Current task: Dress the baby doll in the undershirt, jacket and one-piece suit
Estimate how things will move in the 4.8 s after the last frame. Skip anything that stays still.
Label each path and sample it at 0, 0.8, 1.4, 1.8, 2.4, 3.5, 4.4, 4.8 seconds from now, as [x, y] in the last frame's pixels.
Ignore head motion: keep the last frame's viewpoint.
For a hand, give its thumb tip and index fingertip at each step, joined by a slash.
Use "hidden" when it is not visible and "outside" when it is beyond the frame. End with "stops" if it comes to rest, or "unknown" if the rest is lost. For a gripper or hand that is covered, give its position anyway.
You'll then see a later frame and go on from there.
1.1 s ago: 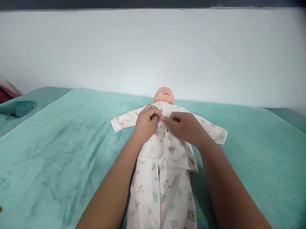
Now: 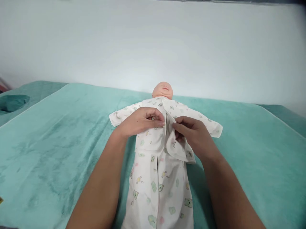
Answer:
white printed baby jacket: [164, 126] [164, 127] [164, 127] [164, 122] [163, 115] [163, 123] [160, 125] [162, 127]
left hand: [165, 124]/[162, 125] [165, 126]/[165, 125] [165, 125]/[164, 124] [163, 123]/[160, 124] [158, 123]/[153, 124] [154, 124]/[157, 120] [132, 115]/[131, 106] [118, 116]/[119, 112]
right hand: [172, 125]/[174, 131] [169, 122]/[170, 132] [168, 123]/[168, 131] [166, 123]/[166, 132] [158, 128]/[162, 126] [162, 128]/[164, 126] [184, 120]/[184, 109] [195, 125]/[197, 115]

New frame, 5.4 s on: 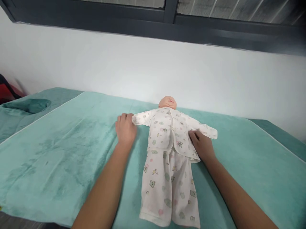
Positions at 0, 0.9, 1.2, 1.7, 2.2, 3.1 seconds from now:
white printed baby jacket: [169, 130] [169, 124] stops
left hand: [132, 123]/[135, 119] [156, 127]/[153, 124] [151, 128]/[151, 125] [149, 128]/[148, 125] [151, 128]/[150, 126] [145, 148]/[147, 151]
right hand: [191, 132]/[189, 134] [186, 130]/[184, 129] [188, 136]/[187, 130] [205, 133]/[210, 131] [213, 125]/[212, 124] [195, 183]/[194, 174]

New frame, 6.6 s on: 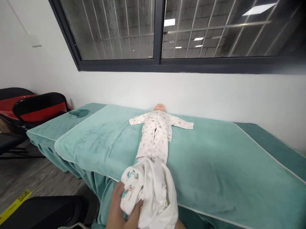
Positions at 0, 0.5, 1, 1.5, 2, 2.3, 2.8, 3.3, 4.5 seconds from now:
bundle of white baby clothes: [151, 193] [179, 162] [199, 140] stops

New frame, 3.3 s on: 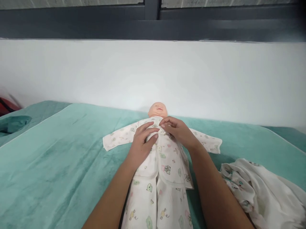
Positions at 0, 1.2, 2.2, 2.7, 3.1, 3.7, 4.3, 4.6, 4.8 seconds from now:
white printed baby jacket: [160, 148] [161, 152] [160, 149] [190, 150] [191, 146] [181, 136] [131, 148] [133, 148] [133, 152]
baby doll: [159, 145] [159, 145] [159, 145] [159, 145] [159, 145] [157, 144] [165, 142] [166, 141] [161, 141]
left hand: [157, 135]/[160, 131] [163, 151]/[164, 150] [159, 142]/[150, 145] [116, 135]/[119, 131] [140, 132]/[145, 124] [128, 128]/[132, 125] [123, 131]/[128, 125] [124, 134]/[130, 125] [135, 129]/[135, 120]
right hand: [162, 124]/[161, 127] [161, 137]/[165, 146] [166, 128]/[164, 134] [201, 133]/[202, 139] [150, 140]/[145, 132] [135, 132]/[137, 129] [152, 123]/[153, 120] [153, 121]/[154, 118] [148, 123]/[150, 121]

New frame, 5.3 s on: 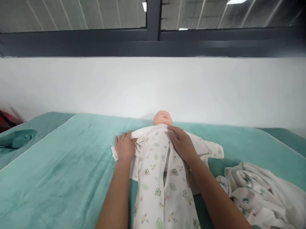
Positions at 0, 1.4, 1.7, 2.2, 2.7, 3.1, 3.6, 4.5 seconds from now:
white printed baby jacket: [198, 149] [192, 159] [189, 156] [190, 157] [197, 157] stops
white printed baby pants: [164, 179] [164, 179] [164, 179] [164, 179] [160, 172] [161, 179] [162, 190] [167, 228]
left hand: [134, 138]/[132, 132] [183, 139]/[184, 136] [176, 128]/[178, 128] [177, 132]/[176, 129] [151, 134]/[149, 131] [154, 138]/[153, 141] [154, 141]/[152, 149] [148, 180]/[143, 179]
right hand: [171, 134]/[167, 130] [198, 138]/[196, 133] [202, 136]/[201, 133] [212, 136]/[211, 131] [165, 143]/[165, 132] [163, 148]/[165, 136] [166, 148]/[178, 153] [181, 180]/[185, 181]

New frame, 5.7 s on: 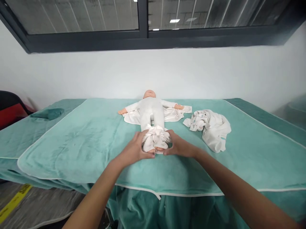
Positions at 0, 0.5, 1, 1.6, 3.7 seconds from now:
white printed baby jacket: [171, 114] [171, 114] hidden hidden [151, 117]
white printed baby pants: [156, 139] [158, 155] hidden hidden [125, 150]
left hand: [153, 152]/[149, 131] [150, 158]/[156, 147] unknown
right hand: [161, 151]/[161, 137] [173, 153]/[170, 154] unknown

